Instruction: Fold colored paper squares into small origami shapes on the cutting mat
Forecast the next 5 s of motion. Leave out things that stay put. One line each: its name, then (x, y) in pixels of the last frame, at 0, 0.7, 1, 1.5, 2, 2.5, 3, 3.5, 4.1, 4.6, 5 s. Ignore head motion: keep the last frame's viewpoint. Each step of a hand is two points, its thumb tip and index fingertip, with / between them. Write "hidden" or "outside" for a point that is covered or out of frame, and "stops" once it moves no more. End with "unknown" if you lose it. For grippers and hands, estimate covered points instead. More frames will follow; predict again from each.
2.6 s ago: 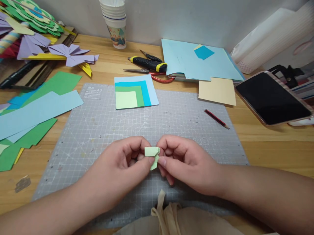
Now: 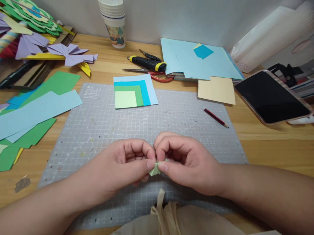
small folded light green origami piece: (155, 170) (157, 165) (158, 164) (157, 164) (158, 161) (155, 157) (156, 151) (157, 154) (157, 157) (159, 164) (160, 152)
left hand: (159, 163)/(152, 170) (161, 158)/(150, 167) (161, 158)/(151, 165) (163, 160)/(154, 168) (163, 159)/(152, 167) (148, 148)/(147, 152) (145, 154)/(153, 158) (145, 157)/(152, 161) (147, 157)/(153, 164) (142, 177)/(155, 178) (149, 152)/(149, 156)
right hand: (157, 167)/(165, 168) (157, 164)/(163, 163) (158, 162)/(165, 163) (157, 163)/(165, 162) (156, 162)/(164, 161) (158, 159)/(168, 159) (159, 158)/(167, 161) (158, 159)/(166, 164) (157, 162)/(167, 166) (163, 149)/(168, 174) (163, 153)/(174, 165)

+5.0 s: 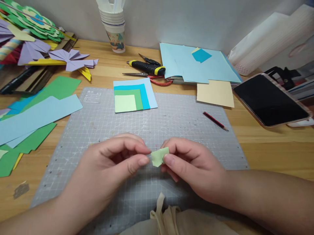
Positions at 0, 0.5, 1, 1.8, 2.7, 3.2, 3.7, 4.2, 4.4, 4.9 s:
small folded light green origami piece: (159, 157) (159, 156) (159, 156) (157, 156) (158, 165) (161, 160) (155, 162) (165, 163) (164, 148) (153, 139)
left hand: (149, 157)/(149, 161) (157, 159)/(152, 165) (155, 158)/(150, 168) (154, 155)/(148, 170) (157, 165)/(148, 176) (149, 160)/(153, 160) (152, 162)/(141, 165) (155, 161)/(153, 156) (160, 141)/(151, 158) (148, 134)/(139, 147)
right hand: (162, 158)/(174, 170) (162, 158)/(176, 171) (161, 159)/(174, 173) (160, 160)/(174, 174) (153, 173)/(167, 177) (158, 162)/(170, 171) (166, 161)/(167, 162) (173, 162)/(183, 169) (167, 140)/(174, 148) (156, 137)/(163, 142)

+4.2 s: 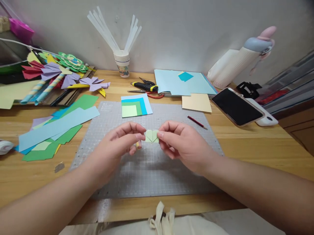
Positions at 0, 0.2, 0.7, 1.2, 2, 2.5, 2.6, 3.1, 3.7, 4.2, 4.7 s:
small folded light green origami piece: (152, 136) (152, 129) (148, 124) (148, 123) (148, 124) (149, 125) (149, 124) (147, 127) (145, 129) (147, 130) (166, 110)
left hand: (146, 134)/(146, 134) (150, 126)/(145, 136) (145, 126)/(139, 135) (144, 128)/(139, 137) (148, 131)/(142, 139) (148, 133)/(143, 140) (147, 131)/(144, 137) (147, 133)/(141, 141) (143, 132)/(139, 139) (145, 134)/(141, 141) (133, 115)/(132, 115)
right hand: (155, 133)/(162, 140) (154, 126)/(159, 132) (149, 127)/(154, 132) (149, 125)/(155, 134) (150, 127)/(151, 130) (148, 130)/(152, 133) (147, 130)/(152, 133) (146, 132)/(150, 133) (147, 135)/(150, 137) (149, 134)/(153, 138) (166, 115)/(167, 118)

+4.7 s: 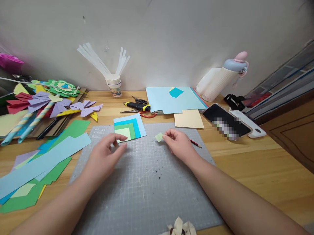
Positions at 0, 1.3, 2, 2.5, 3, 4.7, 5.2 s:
light green paper square: (123, 134) (122, 134) (117, 126) (120, 131) (121, 162) (125, 168) (125, 168)
left hand: (127, 144)/(126, 142) (119, 133)/(117, 130) (117, 126)/(107, 128) (119, 128)/(112, 133) (119, 156)/(115, 173) (122, 163)/(122, 180) (123, 164)/(125, 180)
right hand: (161, 138)/(163, 141) (166, 135)/(166, 135) (166, 136)/(164, 135) (166, 136)/(164, 136) (213, 118)/(225, 108) (233, 132)/(229, 115) unknown

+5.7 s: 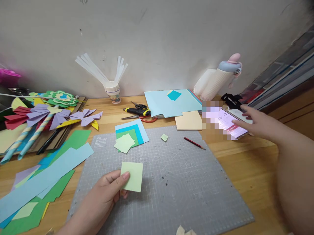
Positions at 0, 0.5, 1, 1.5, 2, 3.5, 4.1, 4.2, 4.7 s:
light green paper square: (132, 176) (134, 178) (139, 173) (142, 166) (138, 171) stops
left hand: (131, 173)/(131, 191) (136, 177)/(131, 162) (136, 181)/(137, 179) (140, 174)/(141, 176) (135, 173)/(131, 179) (137, 168)/(134, 181) (136, 169)/(131, 182) stops
right hand: (229, 116)/(235, 105) (128, 178)/(131, 181) (135, 169)/(136, 175) (142, 161)/(145, 167) (137, 171)/(143, 175) (136, 172)/(144, 176) (138, 170)/(145, 178) stops

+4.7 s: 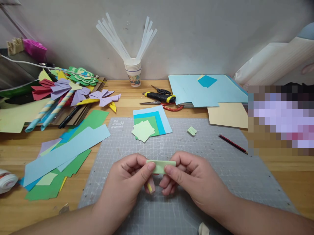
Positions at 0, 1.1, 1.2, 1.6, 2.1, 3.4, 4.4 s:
light green paper square: (161, 166) (159, 168) (159, 168) (159, 168) (159, 168) (162, 176) (163, 203)
left hand: (159, 162)/(150, 177) (156, 164)/(149, 177) (156, 164)/(149, 177) (156, 163)/(148, 176) (156, 163)/(148, 176) (159, 169)/(153, 191) (164, 182)/(156, 199)
right hand: (162, 166)/(171, 177) (163, 163)/(168, 174) (163, 163)/(167, 174) (163, 165)/(168, 177) (163, 164)/(169, 175) (162, 174)/(172, 185) (159, 188)/(169, 189)

